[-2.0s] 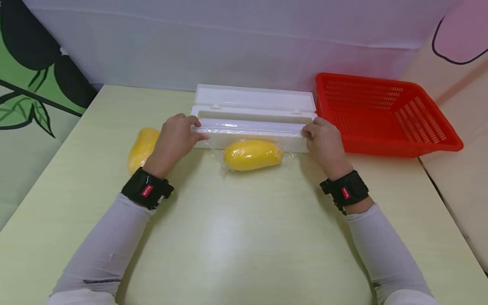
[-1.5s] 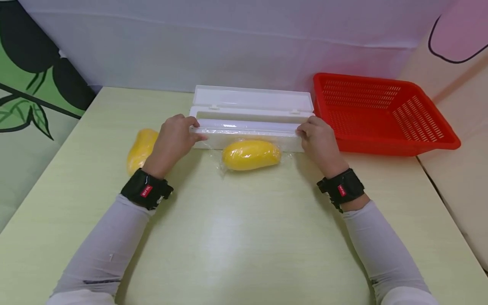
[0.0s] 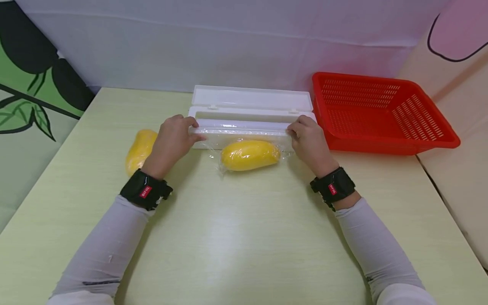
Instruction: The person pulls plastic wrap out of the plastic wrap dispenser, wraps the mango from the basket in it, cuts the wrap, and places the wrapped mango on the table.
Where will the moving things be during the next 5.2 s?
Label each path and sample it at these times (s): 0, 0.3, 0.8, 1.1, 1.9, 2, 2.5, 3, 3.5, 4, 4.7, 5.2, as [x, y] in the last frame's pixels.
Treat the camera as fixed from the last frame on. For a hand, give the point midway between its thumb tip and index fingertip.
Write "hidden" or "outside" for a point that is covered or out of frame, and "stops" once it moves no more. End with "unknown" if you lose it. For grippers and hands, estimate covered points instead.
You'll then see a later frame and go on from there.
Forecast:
right hand: [281, 131] [280, 131] [279, 131] [278, 130] [275, 130] [275, 130] [276, 131] [275, 131] [274, 130] [272, 130] [270, 129] [268, 129]

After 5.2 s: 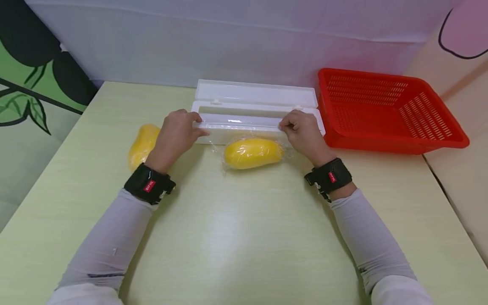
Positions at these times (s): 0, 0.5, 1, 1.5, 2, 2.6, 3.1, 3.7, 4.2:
sheet of clear plastic wrap: [250, 140] [250, 140] [250, 140] [248, 140] [245, 141] [244, 141] [240, 141] [236, 143] [229, 144]
right hand: [272, 126] [270, 126] [268, 126] [263, 127] [255, 126] [251, 126] [241, 126] [233, 125] [224, 125]

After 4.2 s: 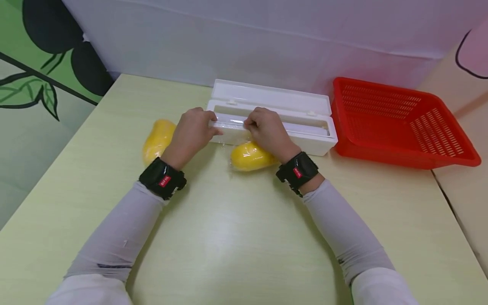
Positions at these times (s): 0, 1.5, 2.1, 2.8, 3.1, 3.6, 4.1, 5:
sheet of clear plastic wrap: [242, 145] [234, 151] [232, 150] [229, 150] [228, 150] stops
left hand: [213, 128] [212, 128] [209, 124] [210, 124] [209, 123] [209, 123] [210, 122] [205, 121]
right hand: [238, 125] [228, 124] [223, 123] [217, 122] [214, 122] [212, 123] [212, 123] [207, 123]

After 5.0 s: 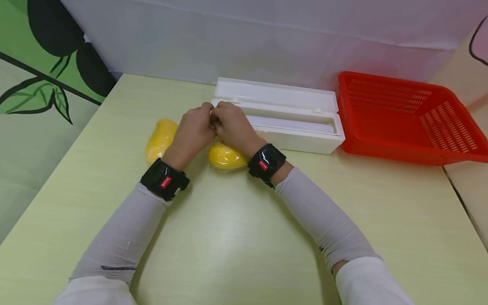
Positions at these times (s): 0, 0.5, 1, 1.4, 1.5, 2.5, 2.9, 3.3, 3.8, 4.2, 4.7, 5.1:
yellow mango: [230, 156] [230, 156] [230, 156] [230, 156] [230, 156] [252, 167] [254, 168] [256, 166] [270, 162] [282, 160] [281, 160] [291, 157]
sheet of clear plastic wrap: [226, 151] [227, 151] [241, 154] [241, 154] [241, 154] [251, 163] [251, 165] [255, 164] [261, 158] [257, 156] [255, 156] [259, 152]
left hand: [206, 120] [207, 117] [210, 122] [211, 122] [214, 123] [236, 162] [236, 177] [241, 173] [253, 161] [252, 153] [252, 143] [251, 137]
right hand: [207, 122] [206, 122] [228, 129] [256, 137] [261, 140] [269, 147] [271, 145] [273, 139] [274, 126] [262, 132] [255, 136] [264, 128]

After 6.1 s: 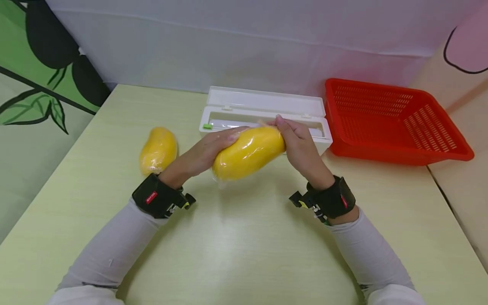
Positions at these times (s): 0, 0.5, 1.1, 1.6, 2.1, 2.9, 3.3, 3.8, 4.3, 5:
yellow mango: [249, 152] [250, 155] [254, 161] [250, 151] [252, 153] [263, 121] [254, 131] [247, 135] [252, 136] [259, 142]
sheet of clear plastic wrap: [249, 152] [250, 155] [254, 161] [250, 151] [252, 153] [263, 121] [254, 131] [247, 135] [252, 136] [259, 142]
left hand: [241, 133] [245, 138] [252, 147] [240, 130] [247, 144] [241, 132] [243, 130] [222, 112] [238, 125] [246, 139]
right hand: [262, 125] [257, 134] [261, 130] [260, 117] [262, 130] [283, 111] [264, 121] [261, 127] [268, 126] [272, 127]

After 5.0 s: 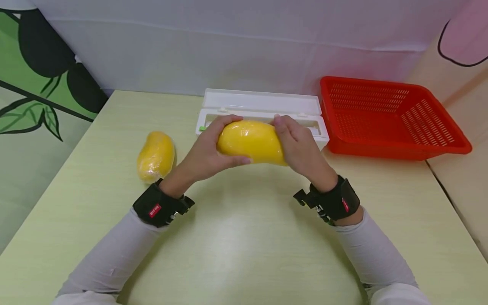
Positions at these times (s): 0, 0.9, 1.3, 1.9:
yellow mango: [254, 142] [269, 177] [270, 187] [269, 194]
sheet of clear plastic wrap: [254, 142] [269, 177] [270, 187] [269, 194]
left hand: [240, 140] [250, 179] [249, 187] [248, 194]
right hand: [265, 127] [271, 177] [273, 186] [272, 194]

